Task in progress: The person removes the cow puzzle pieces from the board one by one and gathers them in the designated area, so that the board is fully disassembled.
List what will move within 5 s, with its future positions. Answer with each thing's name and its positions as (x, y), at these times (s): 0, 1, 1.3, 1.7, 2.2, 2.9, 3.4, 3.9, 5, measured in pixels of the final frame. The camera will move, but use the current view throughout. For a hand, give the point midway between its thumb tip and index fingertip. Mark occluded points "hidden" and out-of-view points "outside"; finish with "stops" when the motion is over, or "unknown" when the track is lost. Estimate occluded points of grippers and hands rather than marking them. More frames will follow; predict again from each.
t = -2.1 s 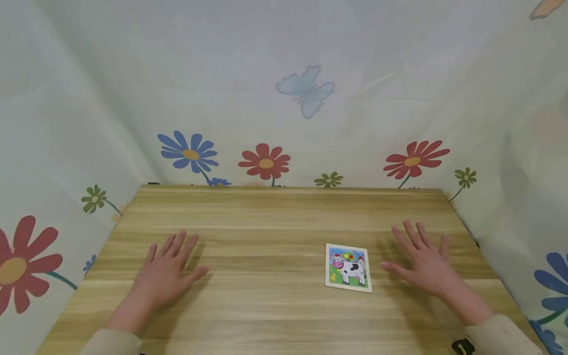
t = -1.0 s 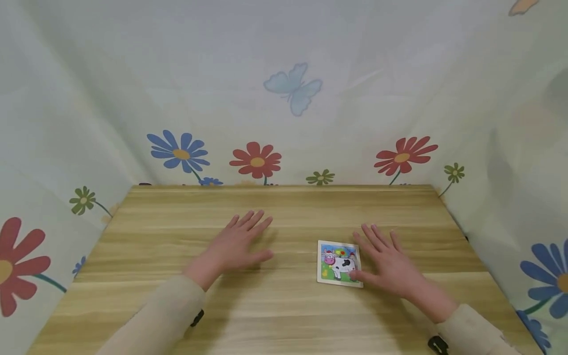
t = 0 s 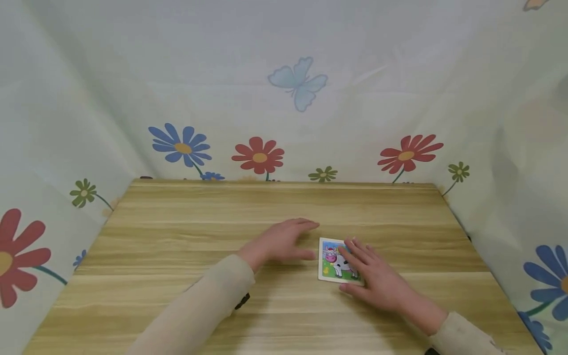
left hand: (311, 238) (322, 242) stops

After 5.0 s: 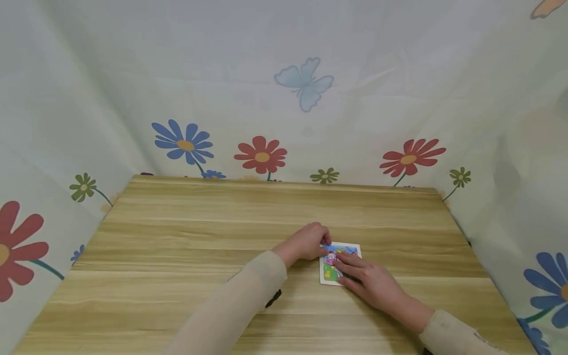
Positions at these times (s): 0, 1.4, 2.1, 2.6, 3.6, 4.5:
blue puzzle piece with cow's head top: (328, 249) (330, 250) (311, 237) (269, 233) (237, 226) (235, 226)
left hand: (322, 246) (322, 243) (305, 230) (265, 225) (235, 215) (233, 216)

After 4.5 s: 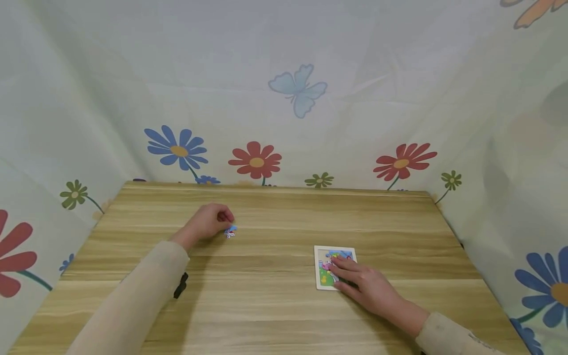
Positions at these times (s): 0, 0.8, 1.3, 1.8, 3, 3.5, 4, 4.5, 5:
left hand: (228, 222) (238, 218) (289, 226) (312, 241) (321, 251) (322, 252) stops

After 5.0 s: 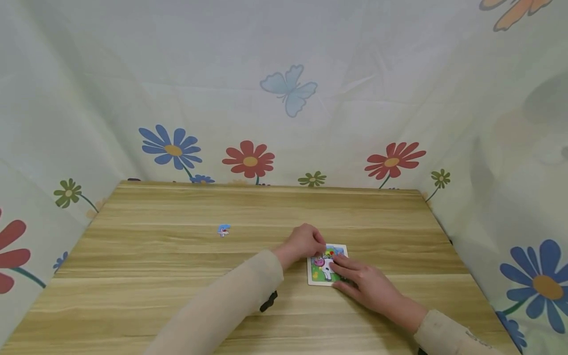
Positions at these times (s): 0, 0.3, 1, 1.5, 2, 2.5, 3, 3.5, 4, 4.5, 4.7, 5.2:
puzzle piece with yellow, green and red patch: (328, 252) (325, 247) (298, 237) (272, 233) (257, 230) (250, 228) (247, 229) stops
left hand: (318, 246) (315, 242) (288, 231) (265, 227) (250, 223) (243, 221) (239, 223) (238, 222) (238, 227) (237, 229) (237, 229) (264, 224)

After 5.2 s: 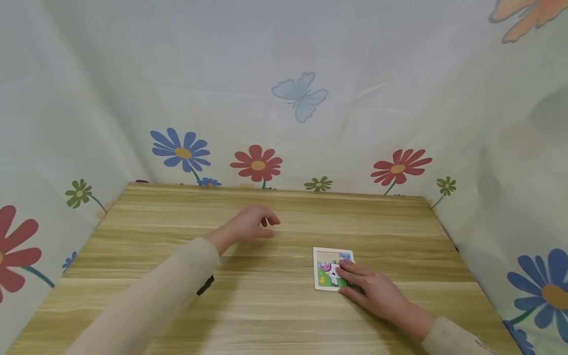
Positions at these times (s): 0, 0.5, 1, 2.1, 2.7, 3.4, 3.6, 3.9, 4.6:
left hand: (271, 227) (305, 240) (320, 247) (333, 254) stops

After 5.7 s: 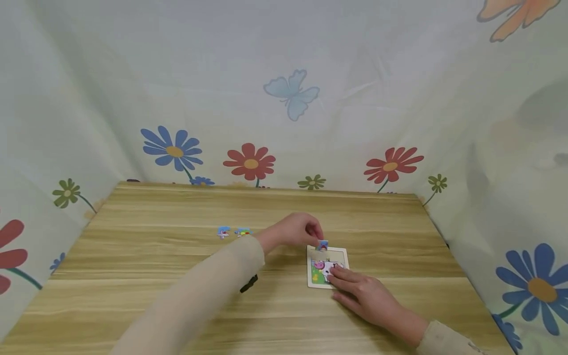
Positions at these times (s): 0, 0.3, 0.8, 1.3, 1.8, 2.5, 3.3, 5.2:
blue puzzle piece with cow's tail: (322, 246) (302, 237) (274, 231) (261, 232) stops
left hand: (314, 240) (294, 232) (267, 225) (256, 225) (256, 227) (258, 226) (258, 227) (308, 258)

